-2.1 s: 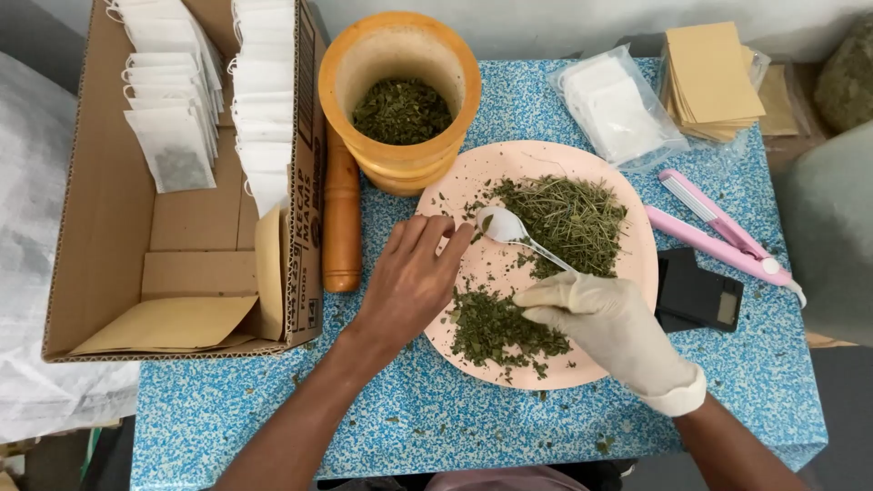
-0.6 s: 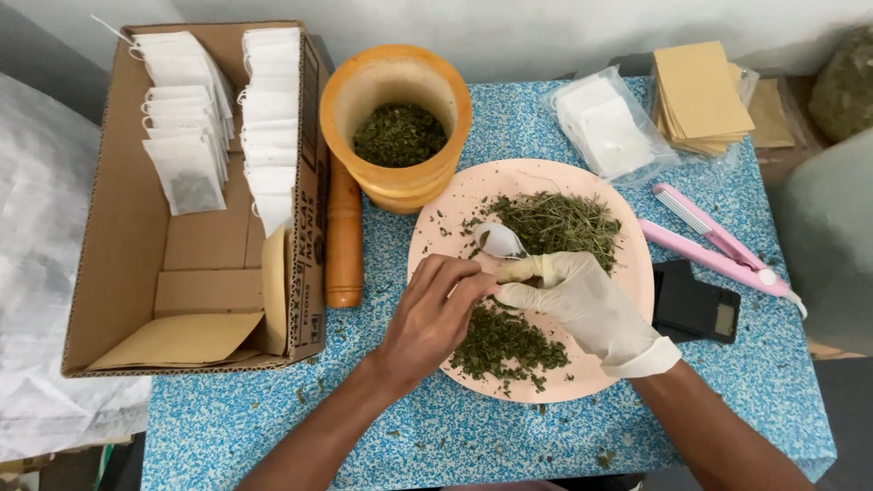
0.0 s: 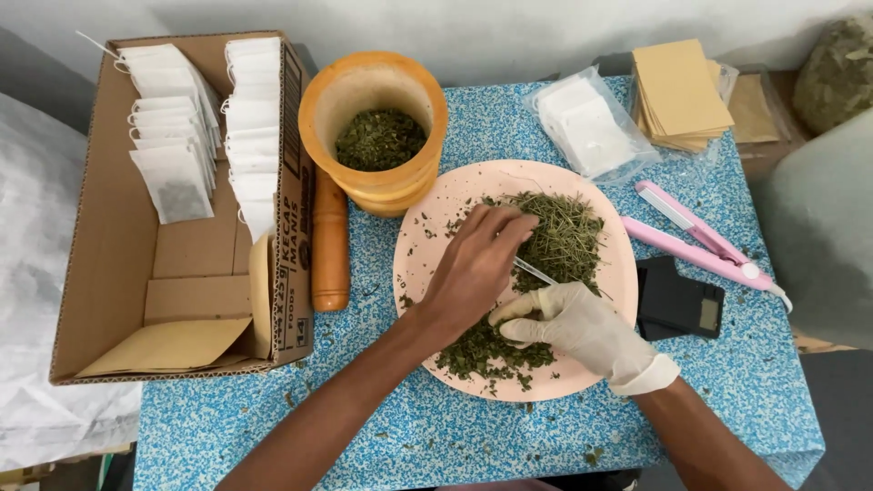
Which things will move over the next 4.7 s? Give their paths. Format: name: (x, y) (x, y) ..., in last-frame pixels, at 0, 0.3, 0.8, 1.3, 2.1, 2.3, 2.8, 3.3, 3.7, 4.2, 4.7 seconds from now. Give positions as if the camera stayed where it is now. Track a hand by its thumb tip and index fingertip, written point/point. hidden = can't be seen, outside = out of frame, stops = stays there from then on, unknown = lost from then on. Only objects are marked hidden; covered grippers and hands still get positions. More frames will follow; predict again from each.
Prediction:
pile of crushed green leaves: (488, 352) (488, 352) (488, 352) (488, 352) (488, 352) (475, 344) (464, 341) (463, 341) (473, 343) (462, 344) (462, 344)
left hand: (511, 237)/(536, 228) (467, 235)/(487, 215) (439, 259)/(439, 247) (424, 258)/(433, 244) (423, 264)/(437, 252) (425, 265)/(439, 251) (430, 265)/(441, 255) (429, 264)/(442, 254) (430, 264)/(443, 254) (470, 297)/(464, 255) (448, 275)/(440, 245)
right hand: (505, 332)/(501, 318) (502, 308)/(493, 298) (427, 183)/(416, 174) (451, 180)/(439, 156) (545, 359)/(514, 319) (517, 355)/(498, 315) (496, 362)/(488, 320) (541, 375)/(485, 339) (509, 341)/(499, 326) (494, 239)/(494, 224) (367, 121)/(373, 80)

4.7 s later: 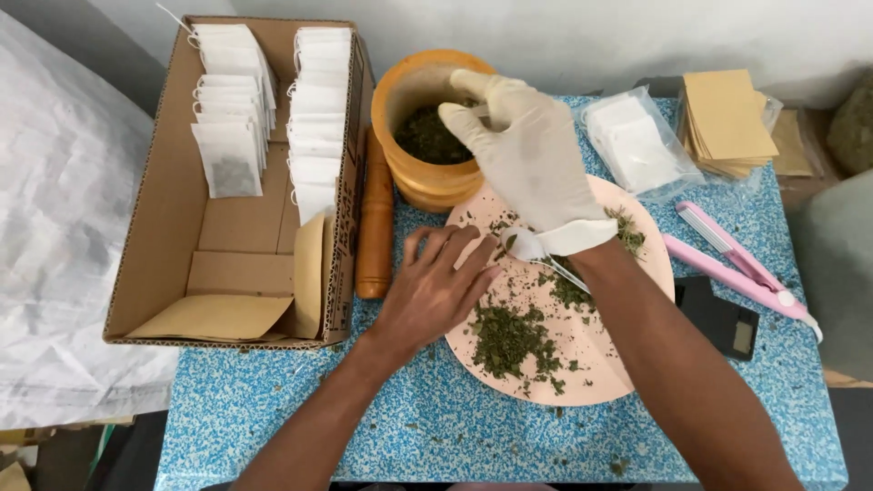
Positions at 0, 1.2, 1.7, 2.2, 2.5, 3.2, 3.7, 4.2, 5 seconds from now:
pile of crushed green leaves: (511, 340) (511, 340) (511, 340) (503, 339) (492, 335) (503, 334) (502, 334) (501, 349) (495, 330)
left hand: (497, 271)/(492, 241) (469, 254)/(490, 243) (471, 254)/(492, 242) (468, 253)/(488, 245) (468, 253)/(489, 244) (494, 341)/(490, 339) (487, 330)/(488, 341) (507, 327)/(500, 331) (488, 283)/(480, 286)
right hand: (449, 112)/(455, 74) (500, 261)/(505, 258) (529, 268)/(522, 258) (520, 304)/(491, 296) (503, 343)/(486, 329) (521, 362)/(498, 346) (520, 359)/(508, 336) (516, 339)/(508, 320) (504, 374)/(479, 342)

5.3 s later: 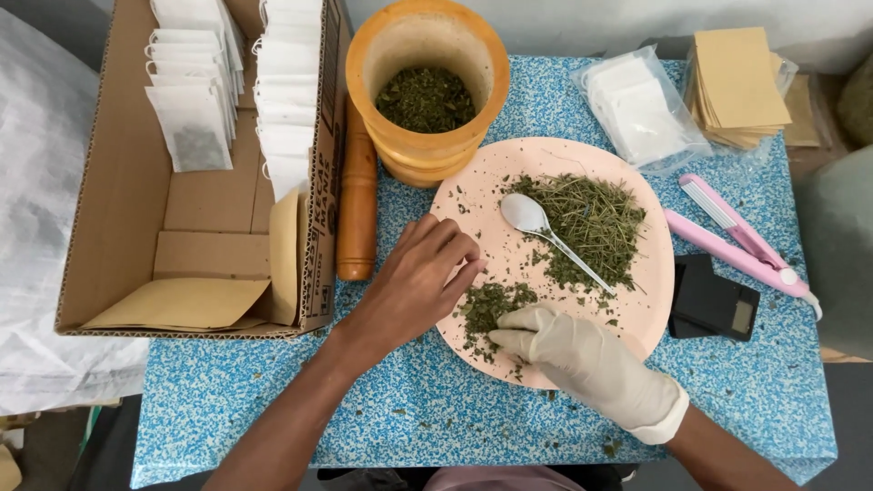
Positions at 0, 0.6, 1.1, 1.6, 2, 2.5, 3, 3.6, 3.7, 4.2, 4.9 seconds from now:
pile of crushed green leaves: (488, 312) (505, 321) (503, 324) (503, 324) (488, 331) (489, 340) (509, 326) (508, 324) (508, 324) (508, 324) (497, 327)
left hand: (479, 264)/(471, 266) (483, 266)/(486, 262) (477, 267)/(486, 239) (408, 249)/(456, 226) (425, 235)/(460, 231) (431, 237)/(461, 235) (434, 241)/(459, 234) (444, 252)/(463, 235) (477, 262)/(475, 240) (409, 250)/(457, 209) (410, 254)/(467, 214)
right hand: (511, 353)/(491, 328) (537, 279)/(523, 274) (505, 71)/(495, 49) (513, 118)/(502, 104) (484, 305)/(454, 286) (501, 347)/(466, 322) (519, 299)/(507, 296) (545, 192)/(539, 170) (530, 141)/(520, 110) (478, 75)/(466, 47) (507, 318)/(492, 293)

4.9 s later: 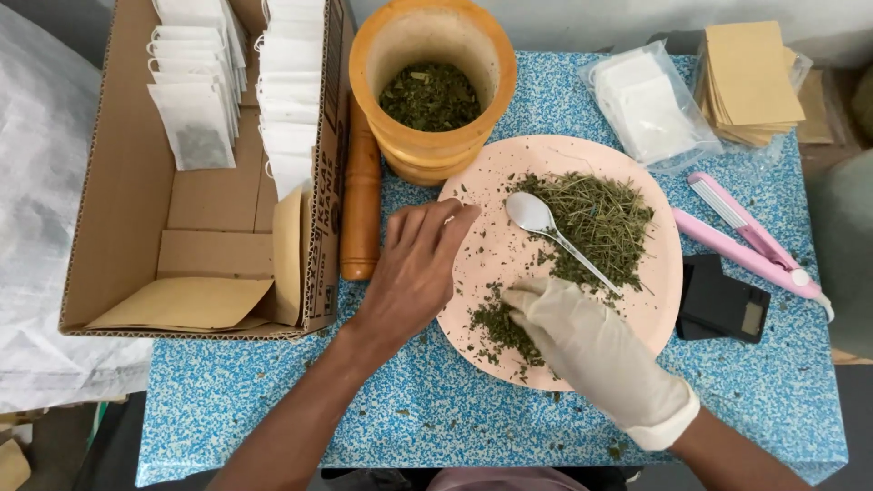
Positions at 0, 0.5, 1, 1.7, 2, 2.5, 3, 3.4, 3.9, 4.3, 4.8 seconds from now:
pile of crushed green leaves: (503, 326) (505, 329) (517, 330) (509, 324) (507, 322) (509, 322) (507, 322) (523, 327) stops
left hand: (416, 252)/(474, 212) (427, 246)/(473, 212) (447, 234)/(481, 212) (460, 240)/(476, 212) (460, 240)/(477, 216) (468, 241)/(479, 216) (471, 242)/(480, 218) (473, 239)/(486, 215) (471, 245)/(481, 220) (454, 242)/(475, 218) (442, 242)/(472, 213)
right hand: (513, 317)/(498, 292) (523, 317)/(500, 300) (541, 302)/(517, 299) (536, 374)/(522, 349) (544, 361)/(527, 341) (545, 381)/(514, 366) (596, 338)/(547, 345) (574, 308)/(553, 308) (539, 130)/(527, 108) (462, 62)/(442, 48) (582, 278)/(500, 272)

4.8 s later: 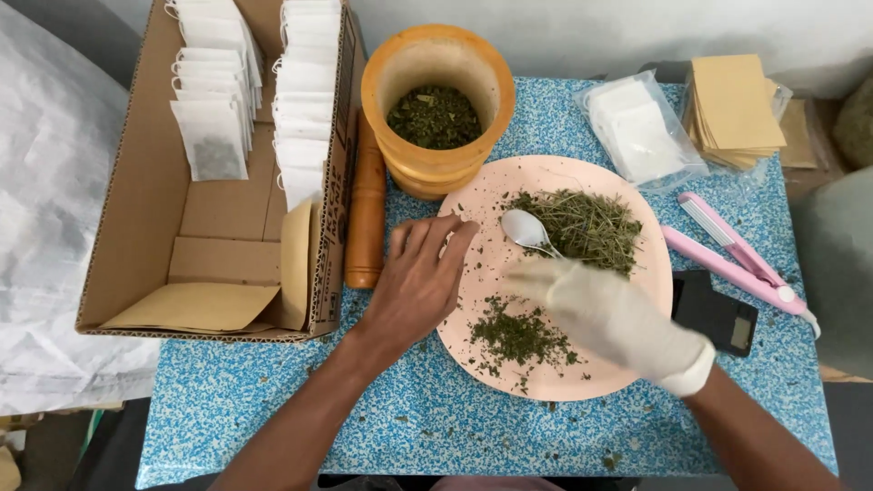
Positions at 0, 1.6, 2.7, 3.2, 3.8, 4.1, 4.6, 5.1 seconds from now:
white plastic spoon: (543, 244) (543, 244) (543, 244) (540, 243) (533, 258) (530, 258) (540, 333) (553, 296)
left hand: (443, 253)/(473, 227) (464, 252)/(476, 230) (453, 251)/(472, 233) (463, 249)/(481, 235) (488, 264)/(504, 238) (487, 261)/(493, 257) (469, 249)/(475, 222) (466, 246)/(473, 223)
right hand: (577, 291)/(499, 284) (591, 362)/(542, 328) (519, 155)/(510, 128) (535, 253)/(561, 250) (544, 265)/(544, 262) (539, 264)/(538, 250) (548, 341)/(581, 362) (585, 327)/(552, 298)

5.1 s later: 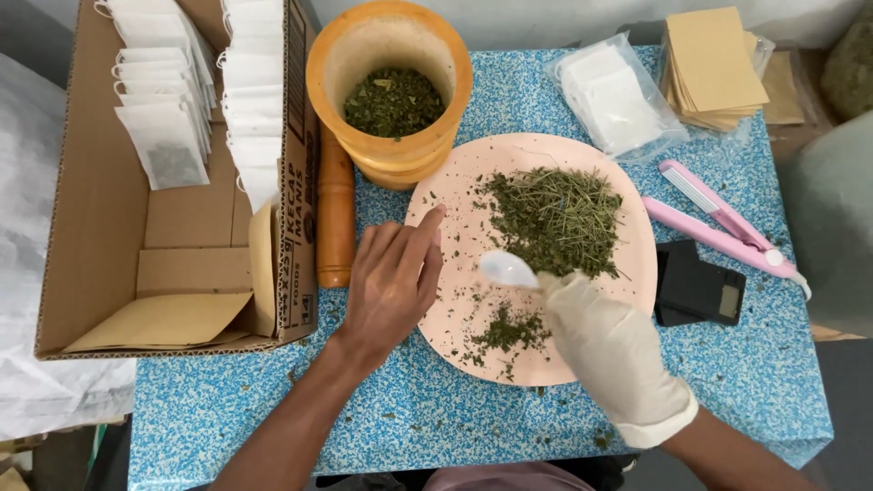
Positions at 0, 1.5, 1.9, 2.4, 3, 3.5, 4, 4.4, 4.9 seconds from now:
white plastic spoon: (536, 281) (561, 334) (558, 318) (585, 320) (542, 262) (512, 274) (482, 268) (471, 257) (505, 212)
pile of crushed green leaves: (510, 329) (532, 258) (529, 257) (529, 252) (527, 232) (530, 235) hidden hidden hidden
left hand: (438, 239)/(441, 214) (438, 241)/(443, 222) (439, 244)/(445, 224) (438, 243)/(445, 222) (421, 242)/(442, 221) (404, 238)/(435, 221) (391, 240)/(429, 219) stops
right hand: (570, 311)/(535, 284) (588, 333)/(563, 320) (581, 340)/(569, 327) (609, 334)/(595, 317) (557, 285)/(549, 285) (526, 280)/(520, 276) (503, 270)/(496, 263) (496, 258)/(484, 249) (500, 228)/(504, 219)

